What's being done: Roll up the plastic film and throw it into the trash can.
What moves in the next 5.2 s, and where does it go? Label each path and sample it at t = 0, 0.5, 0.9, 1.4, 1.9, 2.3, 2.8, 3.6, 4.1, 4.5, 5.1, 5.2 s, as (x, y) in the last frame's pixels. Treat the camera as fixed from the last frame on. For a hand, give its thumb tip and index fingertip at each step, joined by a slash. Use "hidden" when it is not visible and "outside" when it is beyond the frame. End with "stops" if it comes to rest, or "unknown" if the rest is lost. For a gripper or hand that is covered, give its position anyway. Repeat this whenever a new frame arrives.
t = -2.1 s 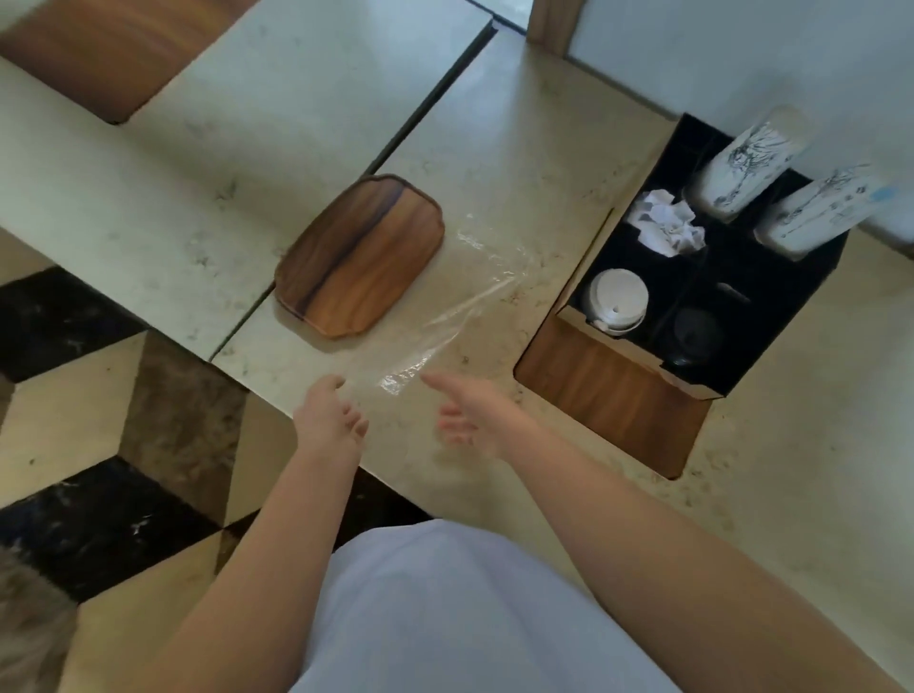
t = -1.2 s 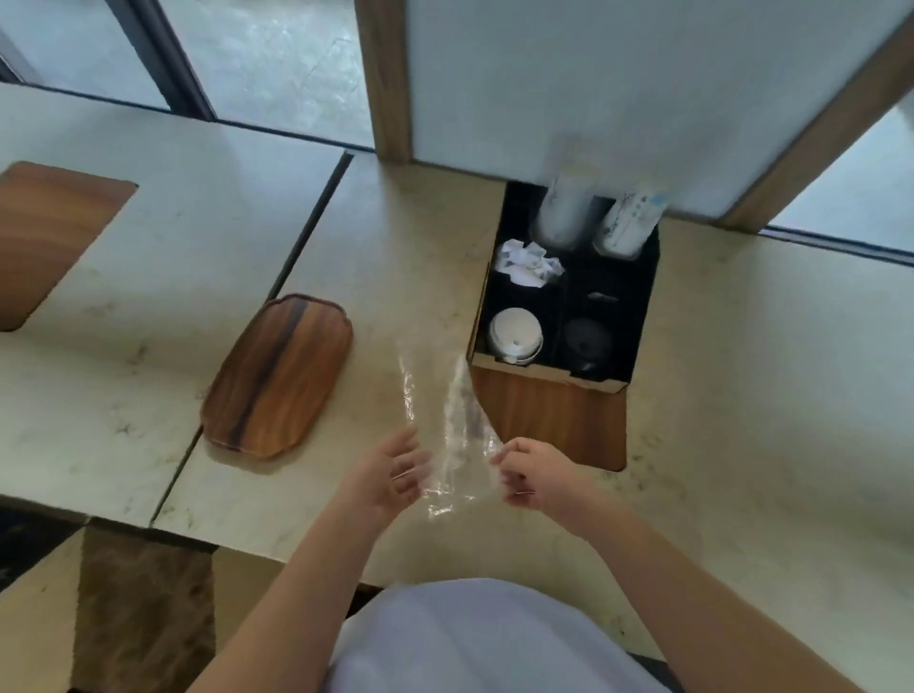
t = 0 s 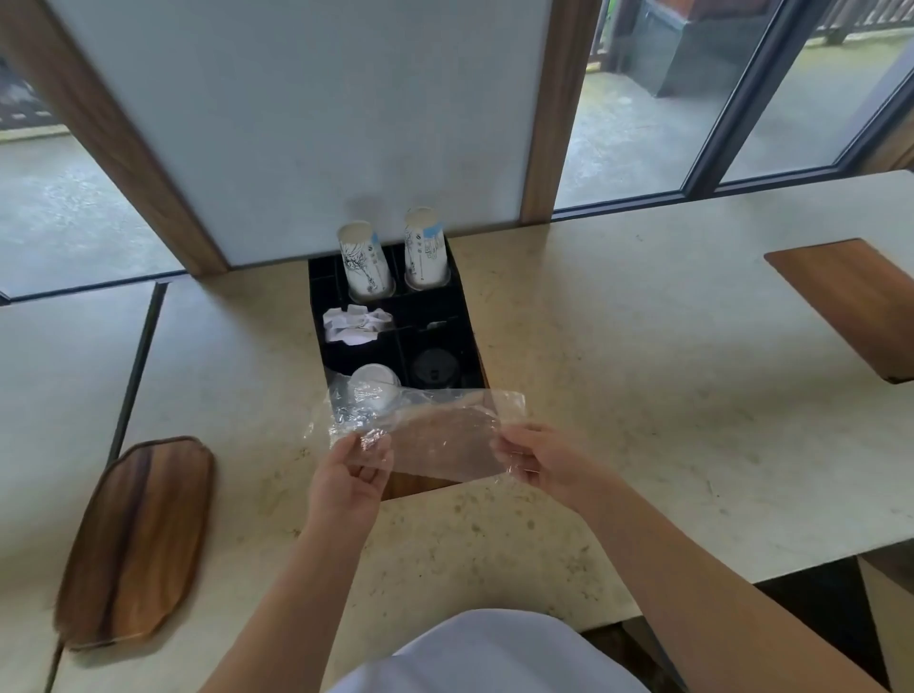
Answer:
clear plastic film: (421, 433) (404, 469) (439, 478) (471, 454) (469, 438) (466, 417) (476, 404) (567, 476) (593, 475) (591, 476) (589, 471) (583, 474)
left hand: (362, 434)/(367, 436) (428, 415)/(389, 353) (452, 395)/(453, 390) (450, 404)/(449, 402) (425, 390)/(427, 401) (429, 375)/(427, 369) (442, 399)/(441, 399) (516, 526)/(515, 530) (507, 508)/(511, 513) (506, 509)/(509, 512) (506, 503)/(512, 510) (497, 489)/(511, 502)
right hand: (499, 433)/(492, 443) (451, 418)/(449, 424) (467, 408)/(463, 411) (506, 388)/(506, 389) (508, 371)/(507, 381) (522, 337)/(505, 353) (508, 406)/(503, 408) (600, 445)/(598, 446) (645, 375)/(646, 382) (643, 377)/(647, 386) (613, 385)/(613, 393) (615, 383)/(613, 391)

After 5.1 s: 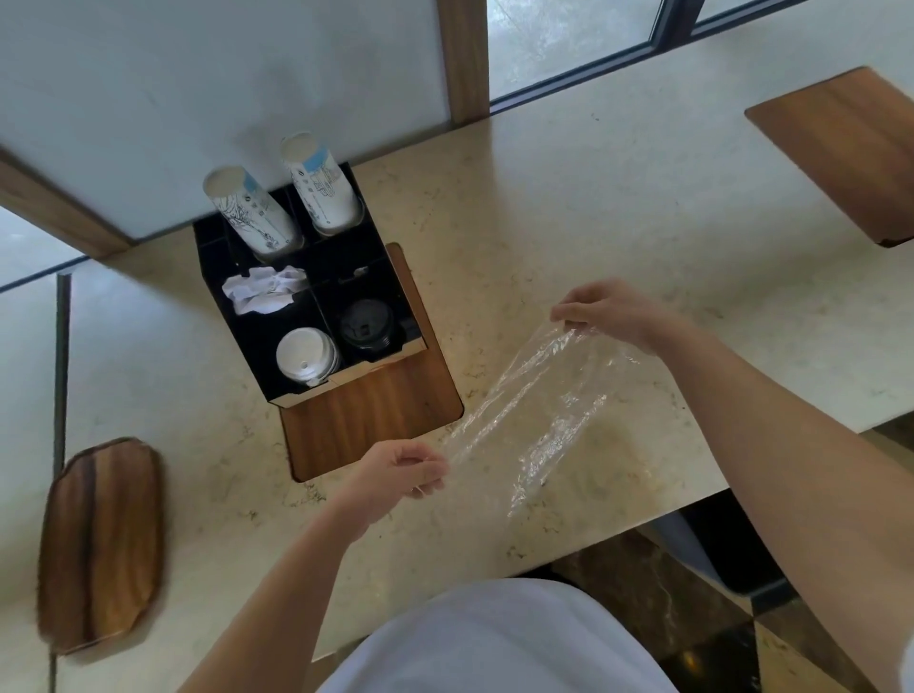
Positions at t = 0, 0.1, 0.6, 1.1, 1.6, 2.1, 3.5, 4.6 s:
clear plastic film: (531, 414) (525, 419) (523, 410) (517, 415) (521, 411) (524, 412) (513, 401) (510, 396)
left hand: (444, 463)/(450, 470) (434, 449)/(448, 463) (422, 437)/(439, 448) (442, 460)/(441, 469) (502, 315)/(511, 297) (499, 318)/(500, 324) (488, 320)/(481, 326) (477, 322)/(482, 330)
right hand: (553, 314)/(554, 322) (555, 310)/(555, 320) (558, 310)/(564, 324) (573, 331)/(572, 330) (546, 321)/(536, 324) (542, 322)/(538, 323) (544, 325)/(547, 323) (551, 333)/(556, 335)

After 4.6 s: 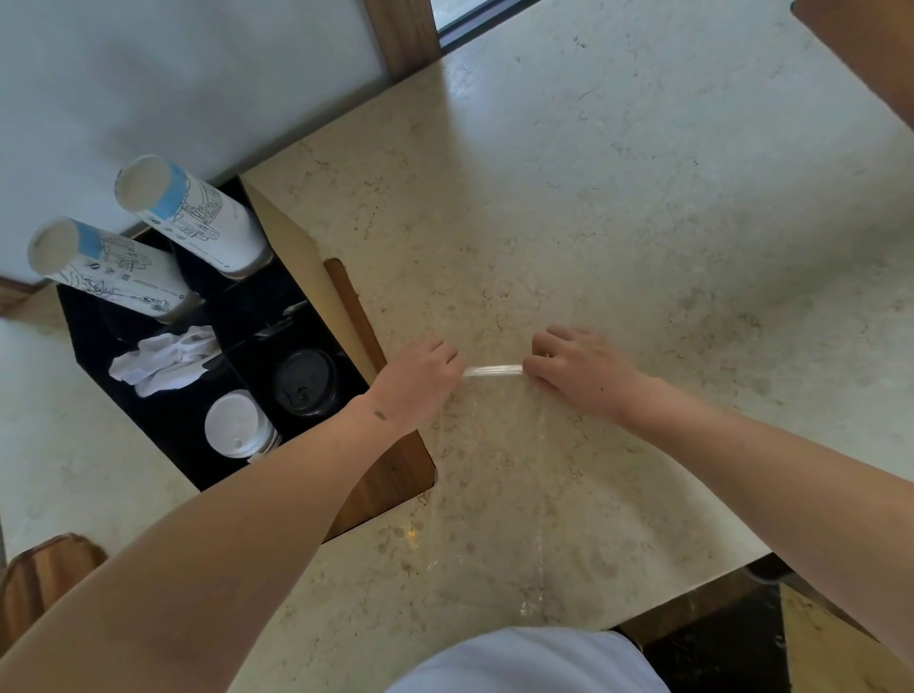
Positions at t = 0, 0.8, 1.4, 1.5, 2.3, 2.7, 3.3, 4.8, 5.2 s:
clear plastic film: (491, 457) (489, 462) (485, 464) (485, 464) (488, 465) (511, 460) (505, 455) (502, 468) (500, 472)
left hand: (442, 365)/(451, 371) (455, 370)/(457, 367) (447, 389)/(449, 394) (454, 390)/(453, 390) (448, 383)/(458, 380) (438, 396)/(451, 398) (460, 393)/(457, 396) (453, 419)/(451, 429) (448, 442)/(458, 437)
right hand: (538, 369)/(543, 371) (525, 373)/(525, 372) (527, 401)/(542, 399) (520, 397)/(535, 392) (529, 397)/(530, 396) (556, 392)/(549, 396) (529, 386)/(526, 379) (534, 407)/(526, 413) (542, 431)/(534, 427)

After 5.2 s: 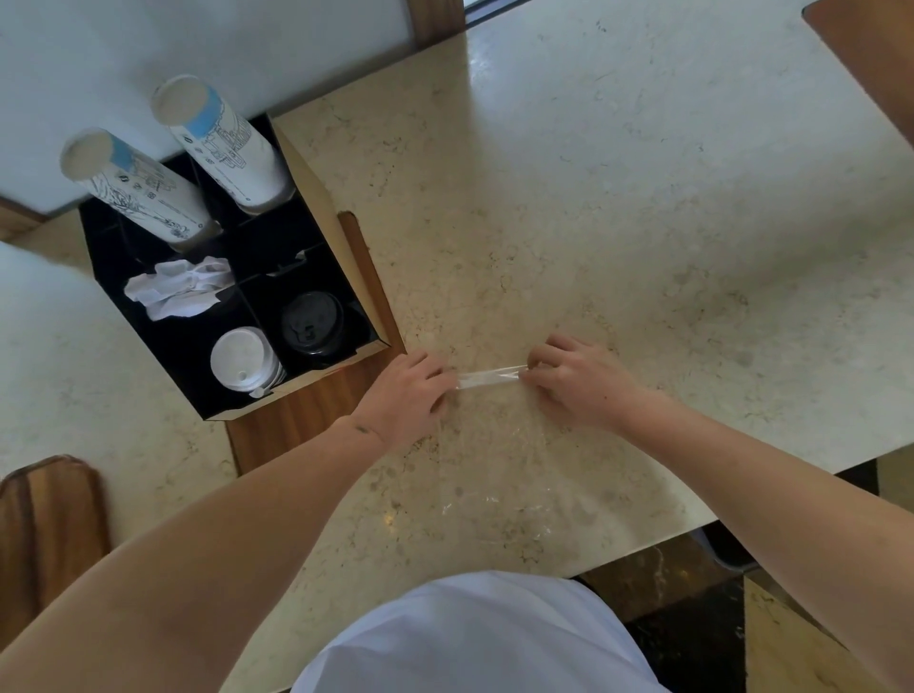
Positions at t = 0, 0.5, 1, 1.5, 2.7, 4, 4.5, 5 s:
clear plastic film: (493, 421) (489, 420) (480, 424) (487, 422) (485, 435) (486, 446) stops
left hand: (446, 390)/(455, 387) (450, 384)/(449, 377) (435, 401)/(434, 401) (458, 393)/(454, 387) (446, 410)/(445, 415) (443, 423)/(442, 432) (443, 451)/(440, 443) (447, 431)/(450, 432)
right hand: (535, 385)/(528, 382) (518, 373)/(516, 368) (531, 402)/(527, 397) (518, 385)/(511, 375) (519, 404)/(518, 403) (517, 409)/(517, 414) (523, 438)/(524, 427) (517, 424)/(511, 421)

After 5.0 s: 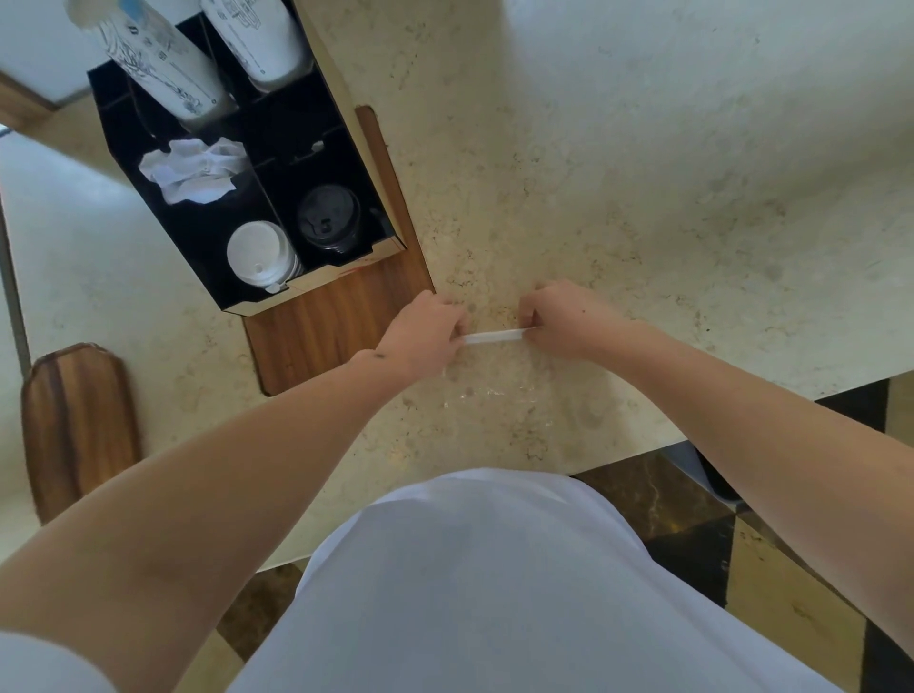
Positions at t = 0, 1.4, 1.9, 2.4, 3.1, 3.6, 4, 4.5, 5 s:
clear plastic film: (494, 353) (488, 370) (484, 376) (485, 378) (487, 389) (482, 395) (487, 400) (492, 401) (494, 412)
left hand: (461, 333)/(463, 334) (429, 364)/(439, 369) (448, 364)/(441, 370) (438, 375)/(443, 379) (456, 385)/(444, 395) (436, 403)/(445, 401) (448, 419)/(451, 416) (459, 400)/(459, 403) (446, 453)/(457, 417)
right hand: (531, 329)/(525, 327) (524, 351)/(525, 353) (521, 357)/(523, 360) (521, 361)/(519, 364) (516, 372)/(516, 373) (525, 385)/(522, 390) (523, 395)/(525, 396) (521, 388)/(523, 389) (531, 417)/(533, 406)

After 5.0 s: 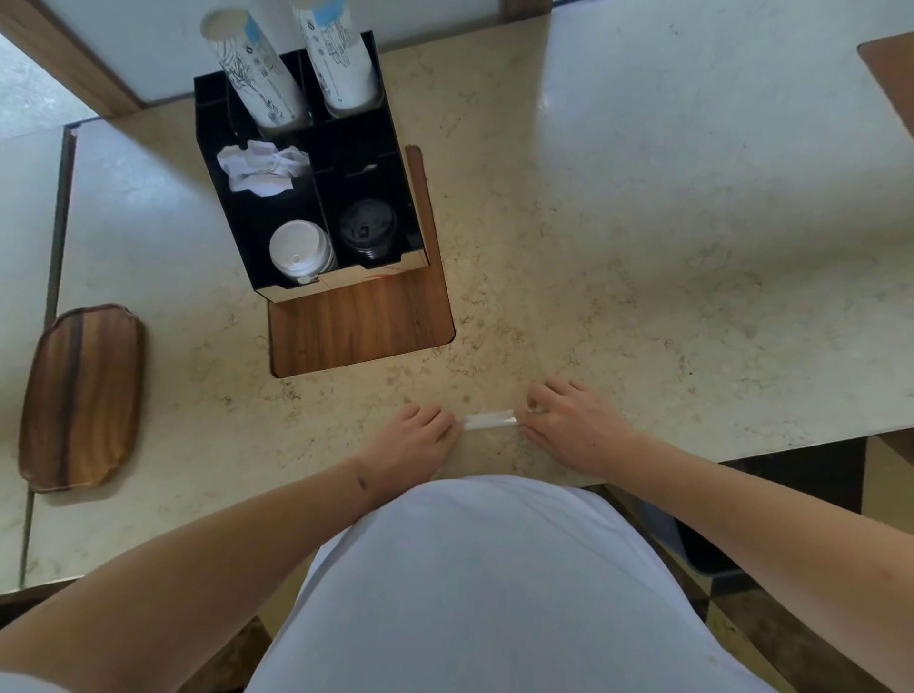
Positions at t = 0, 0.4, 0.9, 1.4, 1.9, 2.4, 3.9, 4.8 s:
clear plastic film: (488, 420) (489, 419) (492, 429) (489, 430) (485, 432) (500, 438) (883, 642) (761, 520)
left hand: (437, 454)/(452, 422) (455, 410)/(456, 414) (444, 437)/(445, 441) (447, 462)/(454, 437) (464, 430)/(460, 431) (467, 425)/(464, 429) (865, 491)/(871, 466) (777, 460)/(797, 447)
right hand: (523, 427)/(526, 419) (517, 409)/(512, 406) (528, 424)/(531, 425) (534, 440)/(528, 427) (499, 423)/(504, 411) (527, 442)/(531, 448) (896, 692)/(887, 690) (779, 546)/(770, 546)

